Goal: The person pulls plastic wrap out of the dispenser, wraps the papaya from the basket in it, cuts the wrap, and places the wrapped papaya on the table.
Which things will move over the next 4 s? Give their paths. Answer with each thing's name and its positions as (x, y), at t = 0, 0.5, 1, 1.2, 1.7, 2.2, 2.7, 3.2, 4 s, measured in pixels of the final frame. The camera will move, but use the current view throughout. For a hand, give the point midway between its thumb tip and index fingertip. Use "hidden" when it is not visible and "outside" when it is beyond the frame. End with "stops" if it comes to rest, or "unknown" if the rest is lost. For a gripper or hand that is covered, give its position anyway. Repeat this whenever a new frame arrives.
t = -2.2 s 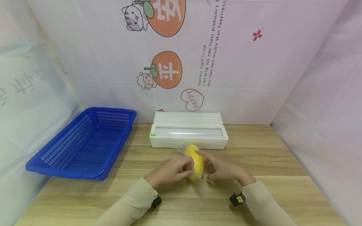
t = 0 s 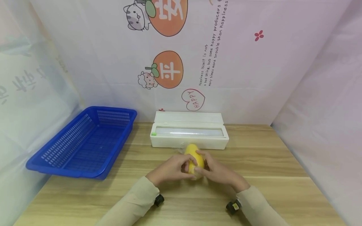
left hand: (199, 172) (198, 173) (188, 161) (190, 160) (195, 151) (197, 147) (197, 147) (194, 146) (194, 150)

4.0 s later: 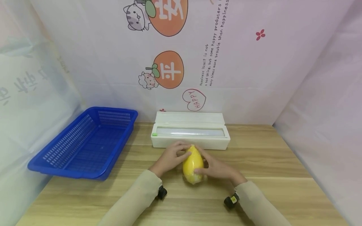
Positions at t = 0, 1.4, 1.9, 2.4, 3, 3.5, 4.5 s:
left hand: (195, 150) (197, 152) (199, 153) (195, 150) (193, 152) (190, 151) (185, 153)
right hand: (199, 157) (197, 156) (198, 156) (204, 155) (200, 172) (198, 166) (200, 157)

